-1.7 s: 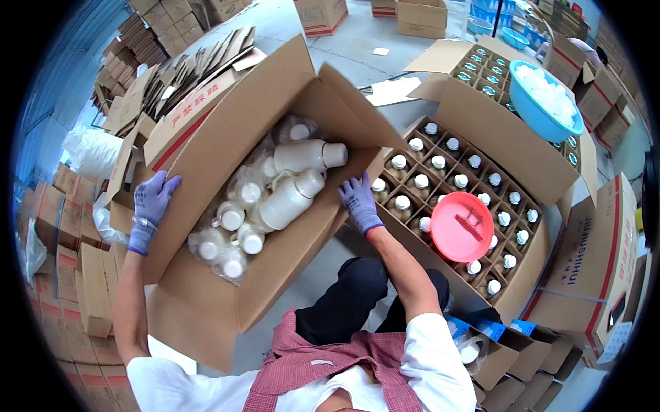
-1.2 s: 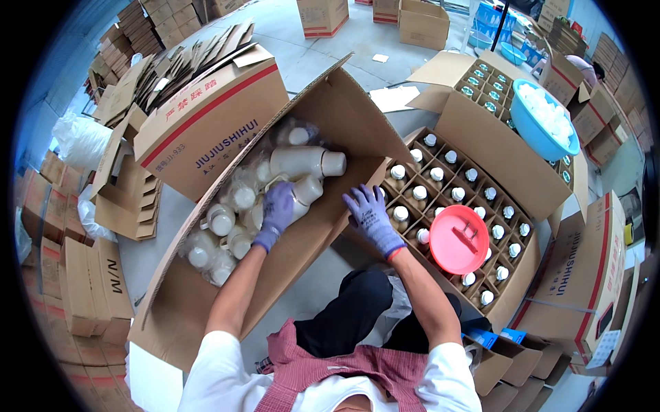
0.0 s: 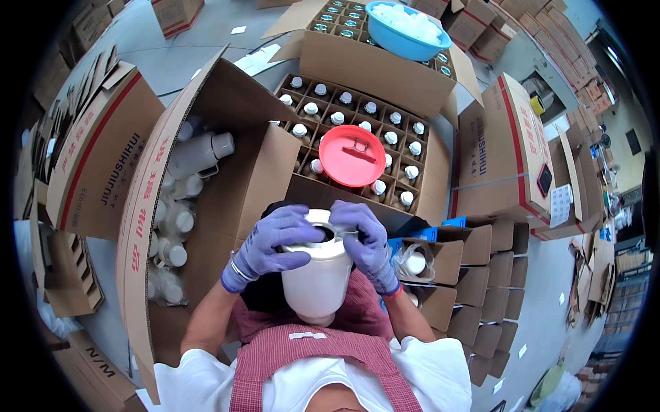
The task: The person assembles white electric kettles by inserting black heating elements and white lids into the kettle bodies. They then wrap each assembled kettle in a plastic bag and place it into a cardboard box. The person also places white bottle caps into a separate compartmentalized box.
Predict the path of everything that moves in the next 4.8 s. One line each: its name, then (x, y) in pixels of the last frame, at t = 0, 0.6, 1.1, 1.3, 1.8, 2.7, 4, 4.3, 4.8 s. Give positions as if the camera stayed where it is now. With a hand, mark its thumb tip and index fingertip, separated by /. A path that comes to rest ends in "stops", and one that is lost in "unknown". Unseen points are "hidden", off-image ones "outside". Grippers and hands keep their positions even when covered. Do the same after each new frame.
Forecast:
white kettle body with handle: (316, 273) (287, 210) (322, 287) (313, 284) (329, 282) (329, 282) (329, 282) (329, 284) (287, 277)
white cup-shaped lid: (318, 320) (331, 328) (366, 163) (373, 162) stops
round white base with black center: (318, 232) (269, 149) (329, 262) (314, 262) (328, 262) (329, 168) (347, 156) stops
silver glass liner: (406, 200) (406, 200) (406, 200) (406, 200) (406, 200) (406, 200) (405, 192) (333, 236) (328, 287)
left hand: (307, 262)/(317, 237) (225, 166)/(247, 166) (307, 257)/(323, 254) (283, 244)/(302, 239) (255, 256)/(279, 241) (318, 166)/(335, 164) (381, 148)/(393, 148) (314, 249)/(320, 204) (279, 277)/(277, 240)
right hand: (342, 242)/(336, 214) (332, 327)/(321, 306) (377, 167)/(377, 164) (359, 201)/(357, 184) (378, 265)/(380, 243) (332, 188)/(343, 154) (391, 241)/(425, 214) (367, 320)/(380, 294) (325, 331)/(328, 255)

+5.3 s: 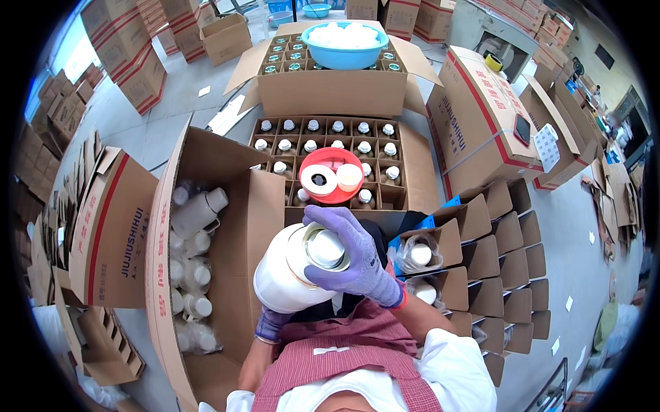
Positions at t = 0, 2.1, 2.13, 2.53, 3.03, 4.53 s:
white kettle body with handle: (296, 270) (323, 280) (323, 280) (323, 288) (325, 293) (357, 278)
round white base with black center: (319, 180) (315, 194) (313, 192) (338, 237) (326, 270) (398, 273)
silver glass liner: (323, 249) (324, 267) (324, 267) hidden hidden hidden
left hand: (322, 290)/(297, 249) (281, 188)/(312, 166) (292, 196)/(312, 165) (326, 278)/(343, 247) (319, 293)/(335, 269) (325, 268)/(337, 257)
right hand: (307, 274)/(311, 212) (323, 215)/(323, 173) (320, 213)/(324, 170) (350, 229)/(338, 224) (326, 248)/(318, 235) (375, 244)/(372, 225)

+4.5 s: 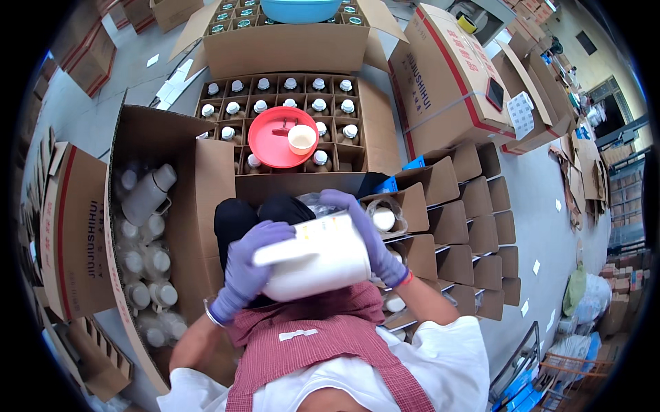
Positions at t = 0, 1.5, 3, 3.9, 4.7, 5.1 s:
white kettle body with handle: (315, 257) (228, 101) (251, 127) (214, 205) (247, 267) (248, 271)
white cup-shaped lid: (301, 139) (301, 138) (301, 184) hidden hidden hidden
round white base with black center: (361, 244) (221, 58) (224, 84) (223, 183) (282, 254) (281, 259)
red two-pronged tool: (284, 129) (284, 129) hidden (277, 131) (294, 225) (298, 231)
left hand: (279, 247)/(291, 233) (212, 128)/(216, 114) (261, 180)/(243, 153) (181, 189)/(196, 195) (236, 226)/(251, 232) (240, 244)/(250, 246)
right hand: (334, 215)/(329, 192) (299, 147)/(304, 128) (325, 180)/(313, 162) (271, 127)/(269, 132) (326, 244)/(306, 252) (329, 259)/(302, 262)

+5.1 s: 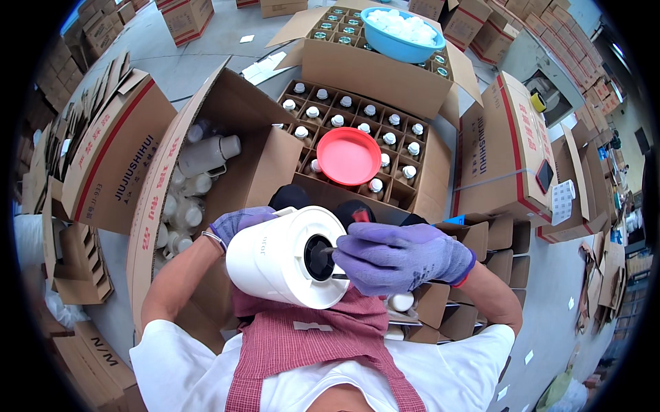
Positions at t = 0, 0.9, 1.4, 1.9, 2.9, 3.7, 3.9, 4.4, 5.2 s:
white kettle body with handle: (282, 257) (326, 257) (323, 251) (323, 251) (323, 251) (323, 251) (323, 251) (323, 251) (433, 236)
round white base with black center: (318, 257) (342, 229) (333, 224) (333, 224) (333, 224) (333, 224) (333, 224) (333, 224) hidden
red two-pronged tool: (356, 232) (346, 216) (351, 157) stops
clear plastic bag: hidden hidden hidden hidden (271, 143) (344, 158) (357, 166) (342, 184) (447, 218)
left hand: (287, 231)/(293, 237) (294, 265)/(283, 236) (223, 223)/(224, 219) (249, 193)/(250, 197) (273, 125)/(289, 122) (334, 142)/(345, 145) (349, 163)/(355, 158) (303, 189)/(311, 182) (399, 261)/(411, 241)
right hand: (366, 267)/(346, 259) (345, 224)/(348, 215) (343, 174)/(344, 174) (333, 176)/(332, 164) (298, 149)/(294, 149) (349, 167)/(354, 153) (377, 159)/(366, 150) (381, 202)/(390, 192) (406, 301)/(446, 302)

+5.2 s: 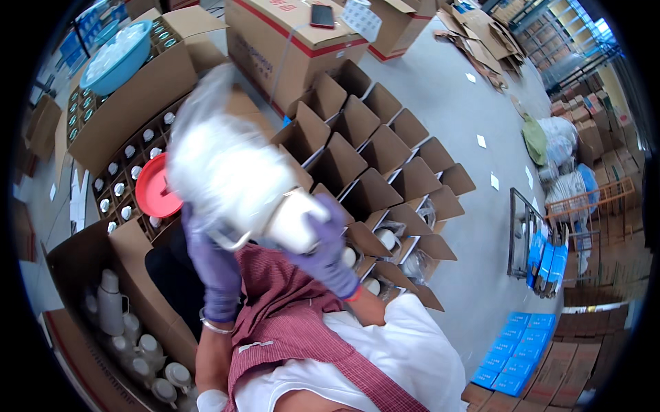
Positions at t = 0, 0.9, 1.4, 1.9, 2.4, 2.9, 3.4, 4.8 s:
white kettle body with handle: (239, 180) (407, 188) hidden hidden hidden hidden hidden hidden
white kettle body with handle: (110, 309) (110, 309) (110, 309) (110, 299) (110, 257) (200, 294) (203, 288) (203, 288)
white cup-shaped lid: (299, 221) (406, 191) hidden hidden hidden hidden hidden hidden
white cup-shaped lid: (108, 281) (108, 281) (108, 281) (107, 269) (165, 270) (168, 187) stops
round white base with black center: hidden hidden hidden hidden (80, 242) (178, 276) (189, 270) (146, 202)
silver glass liner: (203, 145) (203, 145) (203, 145) (203, 145) (203, 145) (203, 145) (203, 145) (226, 147)
clear plastic bag: (222, 160) (402, 176) hidden hidden hidden hidden hidden hidden
left hand: (231, 235)/(218, 213) (142, 276)/(143, 263) (115, 328)/(114, 336) (120, 328)/(119, 327) (84, 266)/(93, 248) (155, 291)/(173, 285) (152, 293)/(169, 286) (145, 207)/(133, 206)
right hand: (285, 246)/(304, 217) (412, 182)/(420, 184) (329, 154)/(333, 138) (194, 188)/(187, 164) (175, 275)/(141, 259) (171, 199)/(167, 175) (208, 256)/(196, 247) (213, 154)/(214, 139)

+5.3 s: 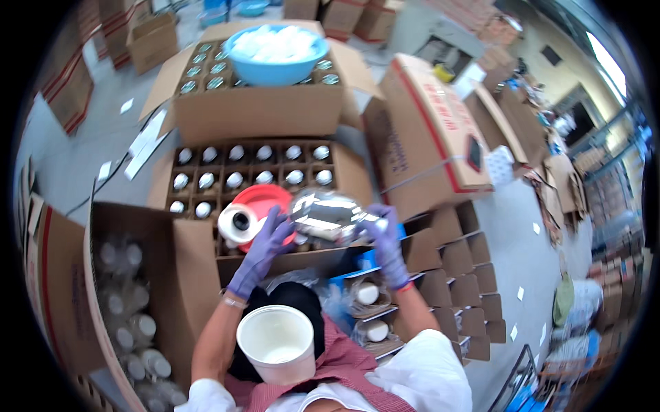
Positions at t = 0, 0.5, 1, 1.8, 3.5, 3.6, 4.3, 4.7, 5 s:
white kettle body with handle: (276, 344) (276, 344) (256, 362) (254, 353) (285, 368) (285, 368) (316, 379) (329, 383) (330, 381)
round white base with black center: (239, 221) (239, 221) (239, 221) (239, 221) (265, 329) (268, 338) (334, 355) (366, 374) (364, 365)
silver glass liner: (328, 217) (267, 274) (301, 367) (285, 346) (277, 349) (277, 349) hidden hidden hidden
left hand: (286, 226)/(280, 210) (251, 298)/(233, 225) (217, 363)/(218, 348) (258, 355)/(241, 324) (257, 342)/(267, 311) (260, 349)/(270, 321) (268, 348)/(275, 330) (293, 350)/(303, 355) (298, 366)/(305, 359)
right hand: (363, 223)/(369, 212) (307, 284)/(305, 278) (305, 386)/(300, 354) (280, 394)/(285, 351) (303, 279)/(294, 282) (308, 277)/(297, 278) (329, 357)/(312, 328) (347, 377)/(325, 359) (343, 358)/(328, 340)

